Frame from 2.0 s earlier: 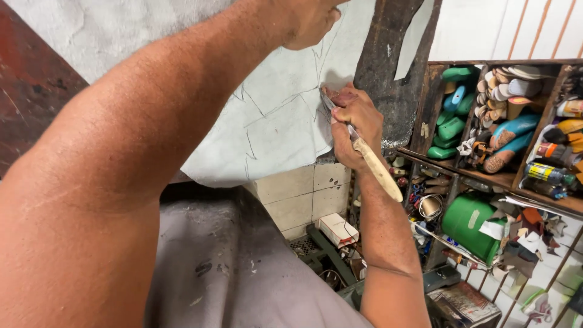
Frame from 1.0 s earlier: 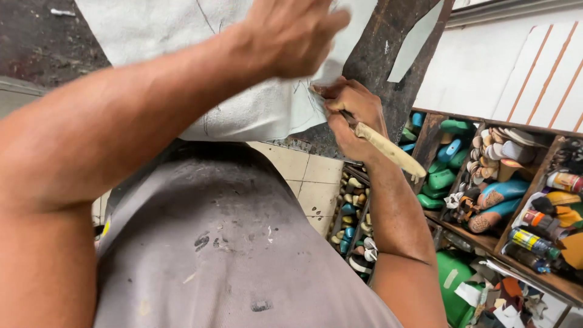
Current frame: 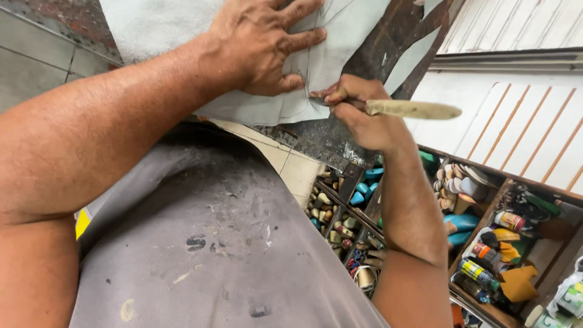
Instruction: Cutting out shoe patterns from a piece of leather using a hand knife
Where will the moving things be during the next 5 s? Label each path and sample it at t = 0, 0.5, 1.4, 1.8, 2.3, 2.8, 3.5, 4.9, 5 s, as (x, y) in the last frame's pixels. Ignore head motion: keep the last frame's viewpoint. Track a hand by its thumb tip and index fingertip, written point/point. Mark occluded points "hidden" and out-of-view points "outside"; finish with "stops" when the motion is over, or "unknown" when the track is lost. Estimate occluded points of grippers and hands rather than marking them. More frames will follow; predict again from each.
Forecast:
knife with pale wooden handle: (387, 108) (356, 163) (372, 151) (379, 177) (411, 134) (373, 87) (358, 107) (384, 173) (401, 164)
left hand: (307, 84)/(326, 32) (307, 83)/(328, 33) (303, 97)/(326, 35) (300, 105)/(321, 37) (312, 98)/(335, 11) (296, 81)/(339, 10) (304, 77)/(342, 6) (296, 81)/(344, 5) (297, 77)/(347, 4)
right hand: (335, 104)/(338, 112) (323, 122)/(323, 131) (336, 122)/(337, 128) (344, 140)/(349, 146) (363, 103)/(359, 105) (342, 47)/(337, 45) (328, 65)/(324, 62) (354, 139)/(353, 142) (358, 142)/(350, 147)

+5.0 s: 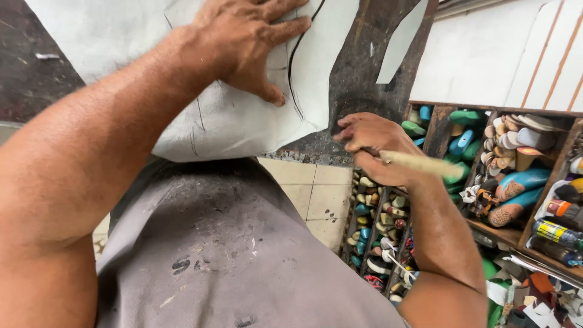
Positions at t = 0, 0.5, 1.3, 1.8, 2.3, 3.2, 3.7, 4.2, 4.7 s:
knife with pale wooden handle: (405, 159) (330, 91) (332, 83) (374, 151) (378, 149) (369, 27) outside (444, 44) (466, 22)
long curved leather strip: hidden hidden hidden (326, 62) (326, 62) (326, 62) (367, 22) (376, 45) (351, 96)
left hand: (283, 103)/(312, 18) (295, 106)/(306, 65) (295, 133)/(313, 87) (300, 130)/(313, 97) (300, 131)/(313, 98) (304, 108)/(314, 47) (299, 21)/outside (326, 30)/(301, 12) (337, 105)/(369, 97)
right hand: (357, 147)/(350, 154) (324, 116)/(332, 120) (335, 101)/(338, 110) (331, 134)/(330, 134) (334, 133)/(333, 137) (349, 63)/(365, 65) (369, 31)/(382, 24) (365, 75)/(398, 81) (433, 63)/(424, 32)

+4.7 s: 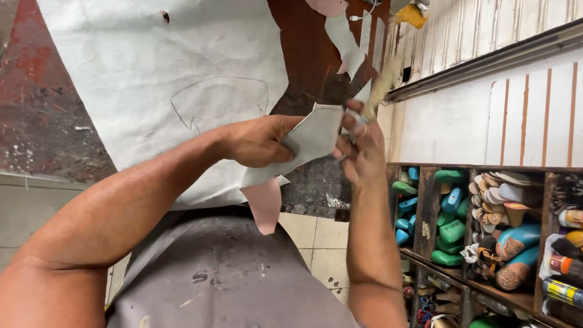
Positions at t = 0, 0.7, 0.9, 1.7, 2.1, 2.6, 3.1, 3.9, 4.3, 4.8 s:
knife with pale wooden handle: (375, 98) (235, 42) (86, 26) outside (127, 157) (319, 231) (348, 194) (335, 205) (323, 212) (371, 157)
large pale leather sheet: (178, 77) (178, 77) (178, 77) (178, 77) (178, 77) (178, 77) (204, 96) (173, 76) (171, 83) (212, 79)
long curved leather strip: (296, 150) (152, 214) (26, 220) outside hidden hidden hidden hidden hidden hidden
left hand: (287, 158)/(311, 151) (98, 248)/(99, 233) outside outside outside (166, 155)/(183, 139) (254, 92)/(253, 52) (247, 115)/(265, 90) (204, 96)/(215, 72) (221, 121)/(218, 51)
right hand: (357, 126)/(352, 106) (219, 105)/(222, 89) (102, 98)/(94, 77) outside (118, 160)/(139, 161) (312, 211)/(296, 187) (333, 174)/(318, 162) (312, 163)/(311, 159) (299, 177)/(300, 170) (328, 141)/(320, 140)

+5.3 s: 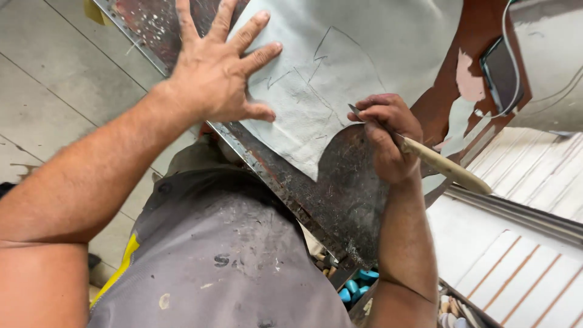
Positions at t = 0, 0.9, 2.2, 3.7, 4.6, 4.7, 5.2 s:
knife with pale wooden handle: (417, 149) (341, 74) (330, 89) (363, 134) (346, 77) (339, 69) (337, 72)
left hand: (280, 119)/(281, 44) (278, 90)/(267, 22) (274, 52)/(274, 19) (271, 56)/(272, 20) (273, 69)/(271, 20) stops
right hand: (371, 122)/(362, 117) (295, 61)/(290, 61) (288, 65)/(286, 69) (319, 106)/(324, 112) (295, 66)/(295, 63) (290, 55)/(291, 57) (289, 57)/(285, 62)

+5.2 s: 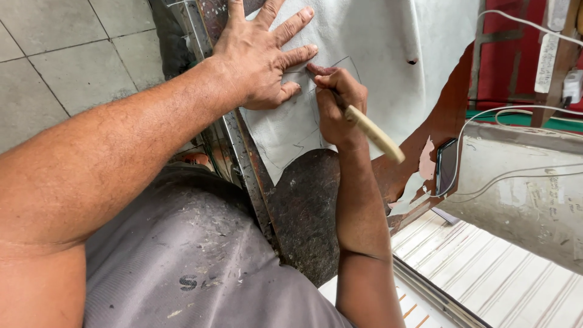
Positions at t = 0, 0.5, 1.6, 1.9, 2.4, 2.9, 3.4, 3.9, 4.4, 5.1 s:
knife with pale wooden handle: (357, 117) (357, 144) (373, 170) (392, 161) (335, 194) (313, 185) (304, 174) (282, 181) (278, 195) (340, 180)
left hand: (302, 87)/(314, 46) (303, 88)/(315, 46) (303, 86)/(314, 46) (308, 88)/(318, 44) (305, 125)/(321, 126) (305, 123)/(314, 122) (317, 119)/(310, 118) (317, 115)/(309, 112) (315, 116)/(311, 113) (314, 119)/(308, 118)
right hand: (320, 85)/(317, 88) (322, 109)/(325, 120) (334, 140)/(336, 147) (340, 141)/(338, 142) (320, 149)/(321, 147) (312, 140)/(312, 139) (316, 133)/(310, 135) (300, 142)/(294, 142) (290, 152)/(284, 155) (306, 152)/(302, 153)

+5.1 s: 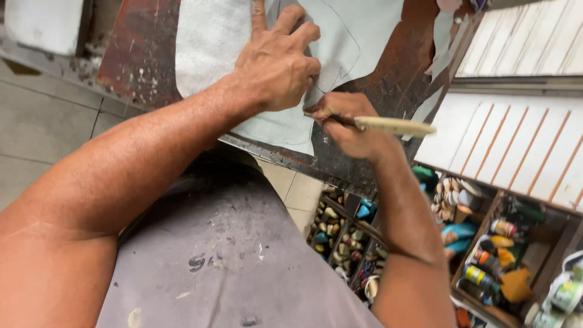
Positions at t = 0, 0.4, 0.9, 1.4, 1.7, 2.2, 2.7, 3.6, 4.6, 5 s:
knife with pale wooden handle: (372, 123) (386, 100) (403, 100) (416, 97) (418, 103) (433, 88) (344, 49) (365, 170) (343, 169) (335, 174)
left hand: (310, 80)/(305, 81) (328, 116)/(309, 86) (327, 123)/(320, 83) (335, 129)/(330, 87) (332, 127)/(324, 87) (327, 128)/(317, 79) (304, 143)/(306, 94) (313, 123)/(319, 109) (315, 113)/(328, 107) (318, 113)/(324, 103)
right hand: (327, 119)/(325, 126) (328, 118)/(334, 123) (346, 108)/(344, 121) (357, 108)/(364, 109) (356, 103)/(363, 110) (375, 105)/(377, 112) (349, 61)/(357, 60) (343, 137)/(341, 138) (329, 130)/(328, 132) (325, 135)/(326, 139)

